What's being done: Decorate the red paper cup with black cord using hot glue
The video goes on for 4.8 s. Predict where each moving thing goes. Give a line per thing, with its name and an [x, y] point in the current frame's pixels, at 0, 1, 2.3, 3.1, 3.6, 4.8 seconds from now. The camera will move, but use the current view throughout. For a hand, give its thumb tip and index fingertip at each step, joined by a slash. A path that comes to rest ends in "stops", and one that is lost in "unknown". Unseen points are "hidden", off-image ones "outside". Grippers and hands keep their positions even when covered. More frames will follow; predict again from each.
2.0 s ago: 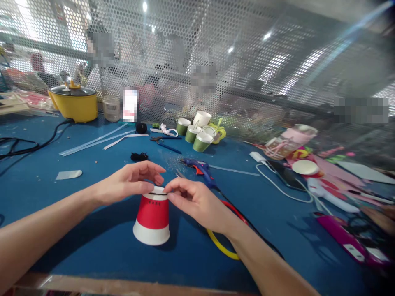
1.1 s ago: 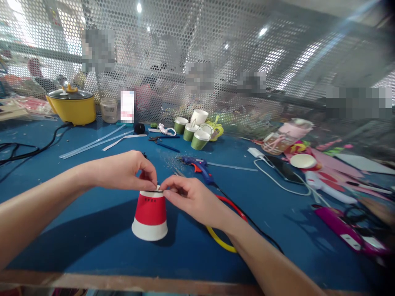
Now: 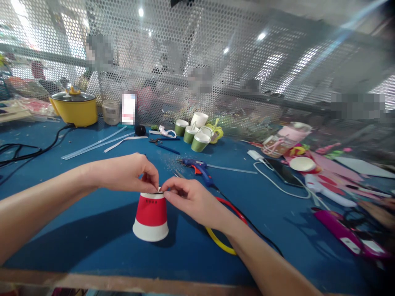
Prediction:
red and white paper cup: [151, 215] [151, 216] [152, 216] [153, 214] [157, 214] [163, 210]
left hand: [154, 188]/[155, 194] [152, 189]/[155, 196] [156, 187]/[157, 195] [163, 213]/[170, 187] [161, 216]/[171, 186] [158, 200]/[169, 176]

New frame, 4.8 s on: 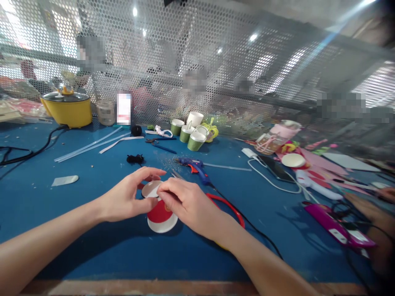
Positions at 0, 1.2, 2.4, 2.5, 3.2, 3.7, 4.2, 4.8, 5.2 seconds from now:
red and white paper cup: [160, 210] [145, 174] [157, 194] [157, 192] [156, 188] stops
black cord: [157, 198] [152, 191] [155, 199] [155, 198] [155, 191] stops
blue hot glue gun: [196, 167] [196, 167] [197, 162] [197, 165] [191, 181] [190, 182] [190, 182] [191, 183] [193, 180]
left hand: [155, 200]/[165, 175] [139, 170]/[143, 153] [151, 189]/[156, 169] [151, 188]/[156, 168] [150, 181]/[151, 164] [149, 181]/[150, 164] [150, 184]/[150, 164] stops
right hand: [163, 192]/[159, 199] [169, 204]/[170, 213] [190, 170]/[190, 174] [188, 176]/[185, 180] [183, 191]/[193, 203] [183, 192]/[187, 199] [183, 193]/[186, 198] [184, 190]/[185, 197] [188, 188]/[194, 199]

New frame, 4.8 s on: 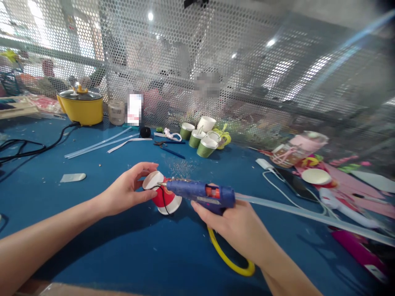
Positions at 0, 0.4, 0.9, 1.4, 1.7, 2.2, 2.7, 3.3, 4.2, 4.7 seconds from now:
black cord: [163, 196] [162, 198] [161, 199] [158, 202] stops
blue hot glue gun: [203, 194] [206, 191] [206, 193] [207, 193] [207, 193] [208, 192] [207, 192] [205, 196] [207, 189] [207, 182]
left hand: [158, 191]/[159, 170] [158, 194]/[159, 169] [157, 194]/[161, 170] [153, 198]/[162, 170] stops
right hand: [195, 202]/[196, 209] [199, 200]/[206, 213] [197, 203]/[199, 208] [198, 203]/[198, 208] [197, 201]/[196, 204] [199, 202]/[205, 216] [199, 201]/[208, 217] [198, 203]/[189, 203] [201, 197]/[202, 205] [196, 193]/[209, 210]

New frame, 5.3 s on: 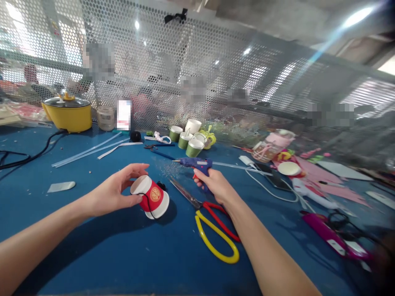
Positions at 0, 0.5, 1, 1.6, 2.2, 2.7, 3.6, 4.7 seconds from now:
red and white paper cup: [151, 197] [150, 195] [145, 197] [153, 213] [155, 217] [157, 222] [153, 230] [151, 218]
black cord: [148, 202] [148, 200] [151, 189] [158, 198] [160, 199] [161, 203] [157, 203] [157, 199]
blue hot glue gun: [199, 165] [184, 170] [192, 174] stops
left hand: [144, 195]/[150, 167] [144, 193]/[148, 166] [145, 191]/[147, 166] [148, 209]/[157, 176] [150, 214]/[159, 179] [149, 217]/[160, 180] [147, 217]/[160, 181] [158, 208]/[159, 193]
right hand: [193, 170]/[195, 178] [187, 174]/[191, 178] [157, 198]/[161, 205] [167, 193]/[168, 199] [166, 191]/[167, 198] [165, 193]/[166, 198] [164, 196]/[162, 203] [164, 194]/[160, 201]

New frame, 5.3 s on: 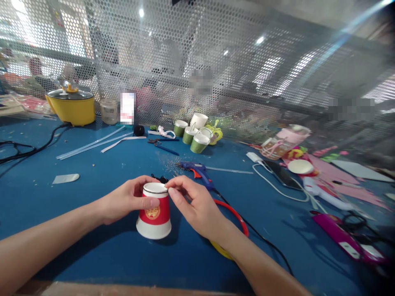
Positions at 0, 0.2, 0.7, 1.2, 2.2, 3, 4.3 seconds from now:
red and white paper cup: [154, 211] [154, 213] [155, 213] [149, 205] [148, 211] [152, 212] [153, 214]
left hand: [161, 201]/[162, 188] [161, 202]/[163, 188] [161, 201]/[163, 188] [163, 195]/[158, 181] [162, 197]/[156, 184] [158, 199]/[154, 189] [150, 188]/[154, 193]
right hand: [171, 189]/[166, 189] [169, 190]/[164, 192] [169, 187]/[165, 192] [167, 185]/[160, 183] [166, 194]/[162, 195] [157, 209]/[154, 189] [157, 208]/[152, 190]

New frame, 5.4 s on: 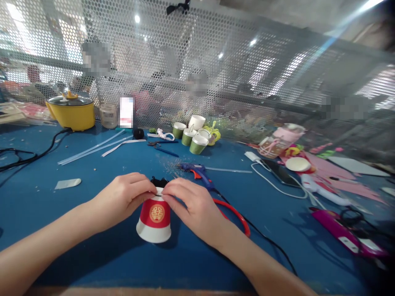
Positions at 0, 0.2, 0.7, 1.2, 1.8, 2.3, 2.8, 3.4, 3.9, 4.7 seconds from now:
left hand: [152, 191]/[156, 195] [154, 191]/[156, 196] [156, 193]/[154, 200] [154, 193]/[154, 200] [158, 197]/[158, 198] [164, 209]/[162, 186] [167, 210]/[164, 185] [167, 213]/[165, 186] [158, 198]/[163, 176] [161, 199]/[160, 174]
right hand: [166, 194]/[162, 199] [165, 195]/[161, 200] [164, 194]/[161, 201] [166, 194]/[161, 196] [164, 193]/[161, 199] [166, 196]/[163, 201] [164, 196]/[164, 201] [164, 196]/[164, 201] [170, 191]/[173, 192] [174, 196]/[174, 201]

